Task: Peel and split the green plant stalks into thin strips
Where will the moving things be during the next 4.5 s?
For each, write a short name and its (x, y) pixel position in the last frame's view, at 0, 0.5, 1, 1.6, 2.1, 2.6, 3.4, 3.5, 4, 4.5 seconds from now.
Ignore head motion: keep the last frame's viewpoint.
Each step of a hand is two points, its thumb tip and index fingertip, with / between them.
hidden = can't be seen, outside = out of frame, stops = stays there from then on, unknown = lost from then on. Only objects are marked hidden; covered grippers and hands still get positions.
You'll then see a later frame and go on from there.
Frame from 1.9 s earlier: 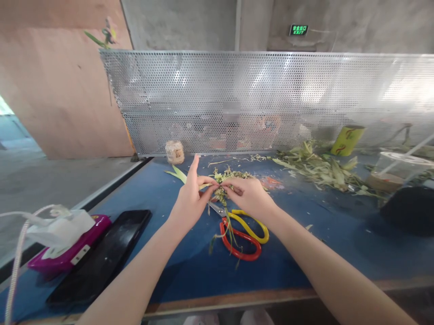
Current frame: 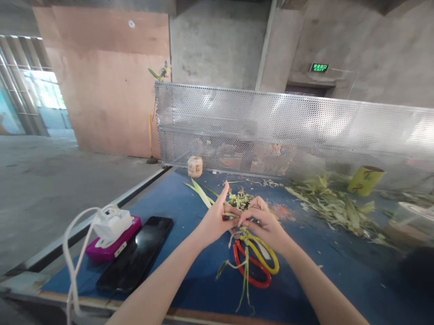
green plant stalk with thin split strips: (241, 230) (240, 214) (246, 214) (244, 213) (244, 214) stops
left hand: (244, 221)/(227, 184) (237, 212)/(222, 179) (240, 216)/(241, 191) (242, 215)/(231, 184) stops
right hand: (244, 220)/(239, 224) (244, 208)/(244, 212) (248, 212)/(244, 213) (249, 219)/(242, 210) (248, 219)/(245, 216) (250, 217)/(245, 212) (251, 214)/(245, 213) (251, 215)/(245, 214) (253, 214)/(248, 216) (252, 222)/(252, 228)

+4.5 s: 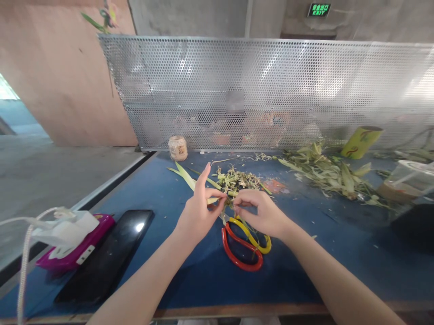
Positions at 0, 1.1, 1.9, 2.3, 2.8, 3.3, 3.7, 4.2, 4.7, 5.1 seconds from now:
green plant stalk with thin split strips: (229, 201) (228, 200) (229, 200) (230, 201) (227, 208) (239, 231) (229, 216) (232, 217) (229, 217) (228, 222)
left hand: (223, 200)/(208, 166) (223, 200)/(208, 165) (222, 201)/(211, 167) (224, 204)/(219, 170) (225, 211)/(227, 179) (227, 222)/(242, 192) (224, 216)/(224, 180) (228, 211)/(216, 173) (227, 214)/(214, 176) (227, 218)/(214, 180)
right hand: (237, 207)/(237, 213) (234, 213)/(234, 205) (236, 204)/(234, 199) (239, 202)/(230, 186) (238, 205)/(223, 201) (246, 221)/(227, 212) (236, 215)/(225, 215) (232, 227)/(240, 223) (227, 230)/(234, 223) (232, 226)/(235, 225)

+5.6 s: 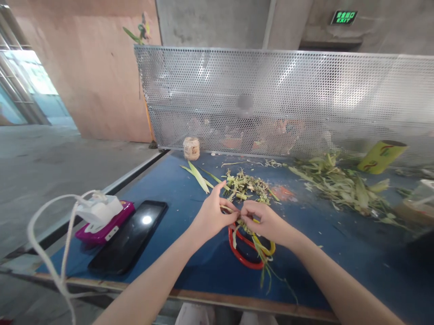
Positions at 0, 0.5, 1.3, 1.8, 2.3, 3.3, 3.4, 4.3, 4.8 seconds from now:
left hand: (240, 215)/(227, 182) (235, 211)/(219, 181) (234, 207)/(220, 175) (237, 210)/(229, 174) (239, 211)/(230, 173) (242, 213)/(232, 175) (243, 213)/(233, 175) (242, 214)/(238, 178) (242, 215)/(238, 180)
right hand: (245, 216)/(250, 223) (239, 227)/(241, 217) (246, 209)/(243, 212) (248, 207)/(245, 211) (246, 206)/(247, 210) (243, 203)/(247, 210) (243, 204)/(247, 210) (244, 202)/(255, 213) (246, 200)/(254, 212)

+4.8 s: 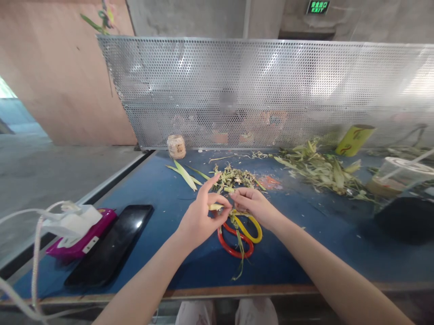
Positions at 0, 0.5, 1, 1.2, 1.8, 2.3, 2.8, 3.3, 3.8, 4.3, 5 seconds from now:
left hand: (226, 210)/(219, 175) (227, 208)/(219, 174) (230, 213)/(230, 180) (230, 214)/(234, 182) (224, 203)/(211, 173) (223, 203)/(212, 174) (224, 205)/(215, 176) (225, 206)/(216, 176) (224, 206)/(214, 177) (225, 206)/(214, 178) (227, 205)/(203, 167)
right hand: (230, 193)/(239, 205) (229, 194)/(239, 206) (227, 201)/(238, 210) (226, 203)/(237, 210) (230, 201)/(227, 197) (229, 204)/(223, 199) (234, 203)/(226, 199) (242, 204)/(228, 201) (232, 203)/(226, 205) (229, 205)/(229, 210) (234, 201)/(234, 206)

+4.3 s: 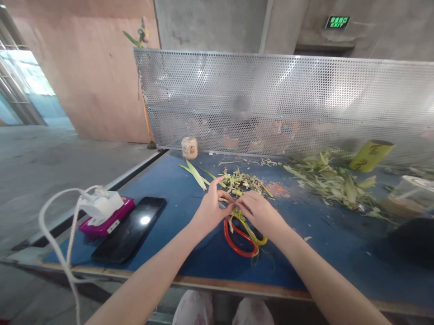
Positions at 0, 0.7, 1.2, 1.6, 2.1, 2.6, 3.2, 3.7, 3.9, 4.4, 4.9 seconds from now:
green plant stalk with thin split strips: (235, 209) (238, 210) (240, 211) (242, 212) (243, 212) (242, 211) (241, 212) (244, 213) (244, 212) (243, 210) (244, 214)
left hand: (233, 205)/(225, 178) (237, 203)/(217, 167) (238, 204)/(222, 168) (237, 206)/(226, 170) (237, 206)/(223, 169) (237, 207)/(223, 169) (238, 206)/(221, 170) (237, 211)/(238, 179) (237, 210)/(237, 177) (234, 211)/(241, 183) (237, 216)/(244, 203)
right hand: (238, 204)/(237, 209) (243, 201)/(242, 206) stops

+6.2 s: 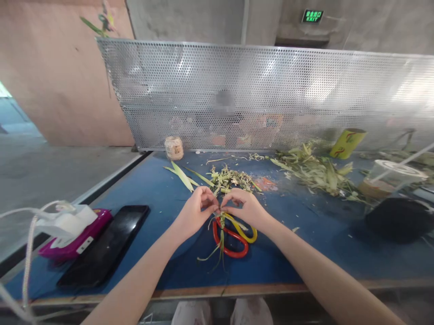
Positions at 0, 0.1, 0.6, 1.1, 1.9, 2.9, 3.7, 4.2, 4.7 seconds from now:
left hand: (218, 205)/(212, 199) (217, 205)/(211, 199) (212, 203)/(208, 198) (210, 205)/(207, 200) (212, 206)/(221, 188) (217, 212)/(226, 185) (221, 211)/(216, 173) (216, 216)/(212, 174) (218, 207)/(200, 170)
right hand: (222, 209)/(222, 209) (220, 210)/(219, 211) (218, 210)/(215, 207) (218, 208)/(215, 205) (217, 212)/(215, 217) (225, 211)/(224, 217) (226, 212)/(221, 216) (224, 218)/(217, 223) (226, 207)/(225, 206)

